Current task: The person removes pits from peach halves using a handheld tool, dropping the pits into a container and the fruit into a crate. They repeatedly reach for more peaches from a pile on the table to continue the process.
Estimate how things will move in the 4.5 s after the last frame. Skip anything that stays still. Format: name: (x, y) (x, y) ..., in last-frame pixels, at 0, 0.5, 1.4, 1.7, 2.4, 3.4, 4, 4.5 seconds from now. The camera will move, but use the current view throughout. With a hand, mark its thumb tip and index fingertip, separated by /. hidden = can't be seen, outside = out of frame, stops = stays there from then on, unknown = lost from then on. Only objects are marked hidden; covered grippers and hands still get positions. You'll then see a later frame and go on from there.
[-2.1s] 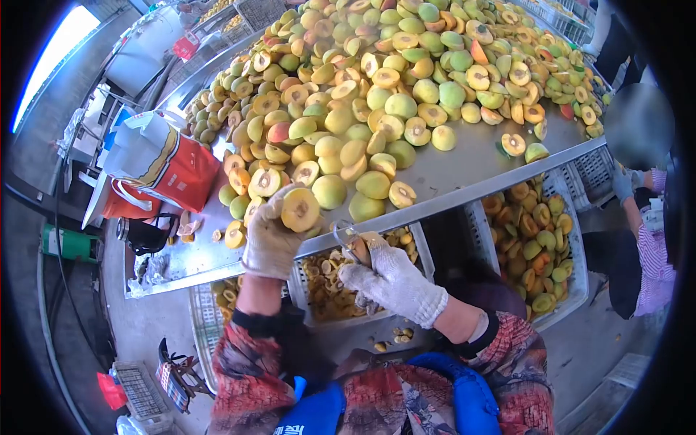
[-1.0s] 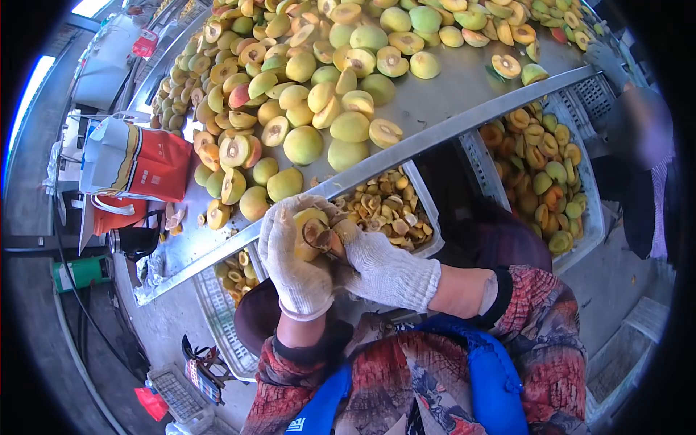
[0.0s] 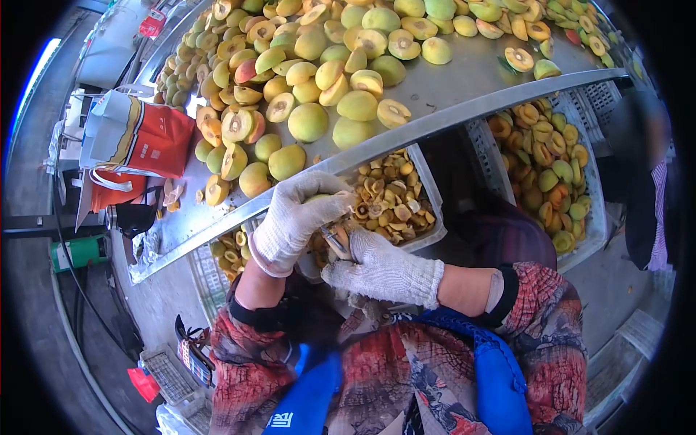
wooden-handled pitting tool: (336, 238) (353, 229) (357, 217) (367, 222) (349, 230) (352, 226) (358, 225) (346, 224)
yellow peach half: (323, 207) (359, 194) (360, 178) (364, 183) (347, 188) (152, 265) hidden hidden
left hand: (346, 200)/(346, 195) (362, 172)/(368, 175) (349, 147)/(367, 152) (345, 159)/(370, 158) (328, 159)/(353, 158) (192, 195)/(178, 186) (272, 148)/(276, 147) (274, 149)/(280, 144)
right hand: (325, 269)/(327, 260) (339, 272)/(339, 273) (347, 267)/(346, 264) (358, 265)/(355, 271) (341, 278)/(335, 263) (363, 227)/(373, 218) (374, 233)/(372, 225) (356, 233)/(361, 228)

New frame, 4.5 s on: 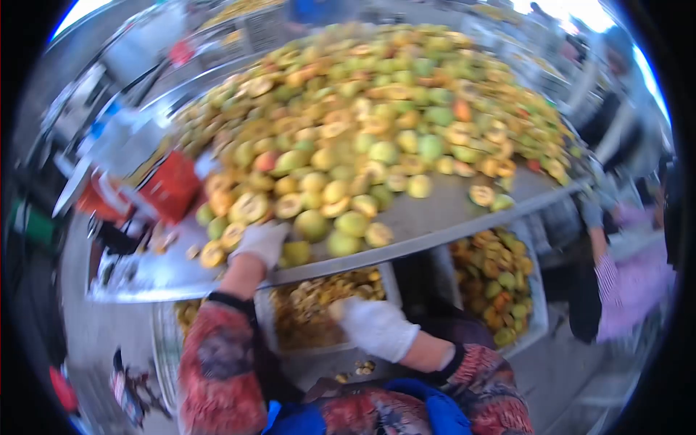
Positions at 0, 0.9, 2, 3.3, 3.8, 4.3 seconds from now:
wooden-handled pitting tool: (336, 311) (472, 217) (532, 234) (528, 241) stops
yellow-green peach half: hidden (411, 220) (507, 207) (511, 211) (500, 209) (497, 210)
left hand: (280, 239)/(284, 235) (432, 230)/(441, 198) (385, 231)/(384, 213) (386, 227)/(383, 205) (392, 232)/(390, 212) (392, 233)/(391, 212)
right hand: (343, 318)/(346, 315) (452, 230)/(458, 222) (541, 209)/(537, 209) (539, 207)/(533, 207) (538, 215)/(539, 215) (533, 215)/(536, 214)

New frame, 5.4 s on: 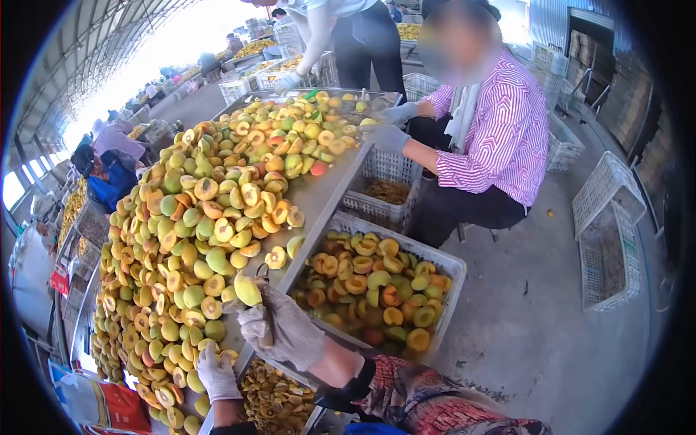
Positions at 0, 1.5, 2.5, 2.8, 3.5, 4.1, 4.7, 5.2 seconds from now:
wooden-handled pitting tool: (265, 313) (269, 304) (291, 270) (298, 263) (269, 286) (265, 288) stops
yellow-green peach half: (248, 289) (244, 287) (259, 268) (264, 261) (240, 287) (236, 292) (237, 297) (236, 298)
right hand: (258, 283)/(244, 291) (259, 283)/(246, 290) (268, 267)/(271, 258) (272, 266)/(276, 252) (253, 278)/(248, 274) (246, 290)/(241, 282) (245, 293)/(241, 286) (244, 295)/(240, 291)

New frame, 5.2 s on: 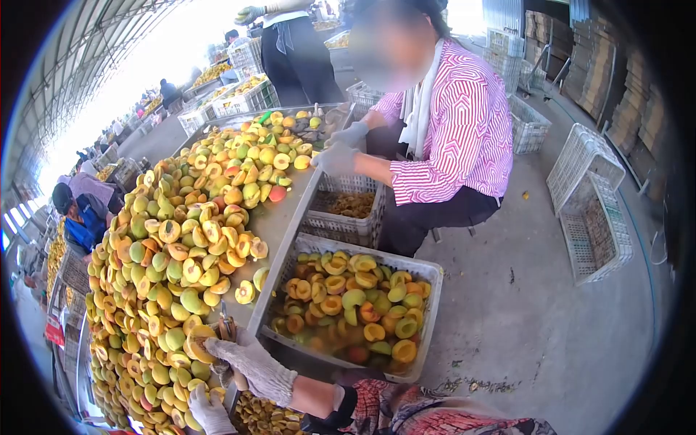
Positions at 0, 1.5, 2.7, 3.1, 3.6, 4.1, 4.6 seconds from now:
wooden-handled pitting tool: (227, 332) (231, 331) (230, 332) (230, 332) (226, 341) (238, 342) (298, 283)
yellow-green peach half: (202, 344) (205, 340) (206, 341) (205, 341) (203, 348) (213, 320) (288, 247)
right hand: (208, 340)/(207, 335) (212, 336)/(213, 338) (214, 336)/(212, 339) (213, 336)/(212, 338) (213, 344)/(208, 348) (223, 319)/(216, 321) (302, 248)/(277, 257)

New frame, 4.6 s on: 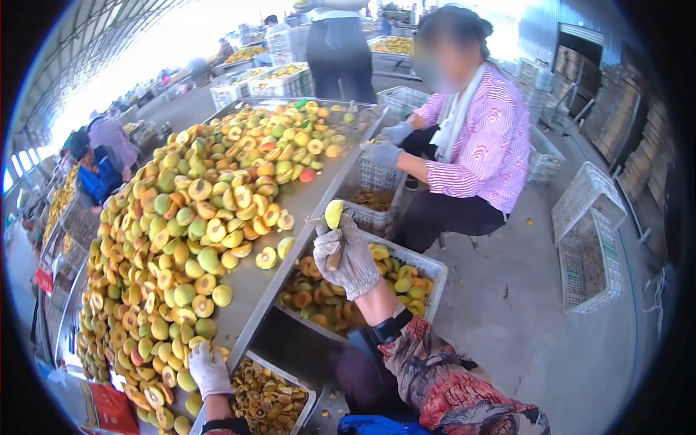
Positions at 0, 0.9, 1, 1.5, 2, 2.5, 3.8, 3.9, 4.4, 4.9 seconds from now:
wooden-handled pitting tool: (336, 246) (290, 302) (285, 307) (276, 343) (273, 353) (278, 352) (274, 366) (273, 366) (273, 367) (219, 379)
yellow-green peach half: (334, 213) (272, 316) (271, 321) (246, 344) (246, 356) (249, 355) (246, 368) (246, 369) (244, 370) (203, 392)
left hand: (217, 352)/(209, 347) (279, 320)/(265, 298) (276, 321)/(274, 307) (235, 334)/(244, 330) (237, 347)/(240, 340) (242, 345)/(245, 340) (236, 359)/(242, 354) (236, 360)/(242, 356) (234, 362)/(239, 356) (184, 386)/(193, 375)
right hand: (345, 216)/(323, 219) (281, 322)/(279, 313) (280, 328)/(277, 317) (287, 318)/(286, 297) (351, 231)/(364, 221) (356, 231)/(370, 220) (326, 304)/(334, 296) (330, 311)/(337, 304) (311, 330)/(314, 315) (232, 395)/(226, 379)

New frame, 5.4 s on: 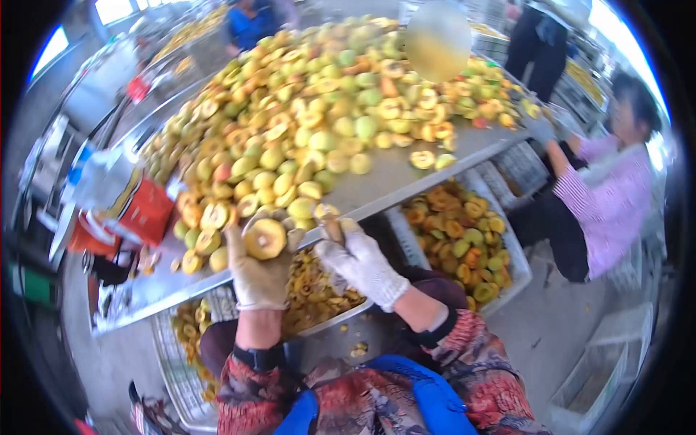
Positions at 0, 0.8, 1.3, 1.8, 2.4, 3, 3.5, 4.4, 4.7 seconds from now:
wooden-handled pitting tool: (331, 226) (281, 257) (283, 245) (274, 259) (361, 177) (484, 179) (472, 186) (472, 182) (440, 172)
yellow-green peach half: (265, 238) (263, 253) (279, 254) (251, 255) (336, 188) (491, 156) (488, 158) (487, 151) (424, 152)
left hand: (224, 226)/(262, 212) (246, 233)/(260, 232) (268, 236)/(280, 223) (226, 235)/(247, 234) (267, 190)/(309, 178) (315, 229)/(325, 224) (301, 232)/(314, 223) (320, 231)/(328, 225) (316, 223)/(323, 214)
right hand: (321, 245)/(329, 236) (282, 273)/(281, 258) (287, 252)/(283, 236) (268, 278)/(272, 259) (342, 185)/(350, 181) (495, 166)/(492, 168) (494, 168)/(490, 170) (491, 162)/(488, 161) (428, 163)/(432, 157)

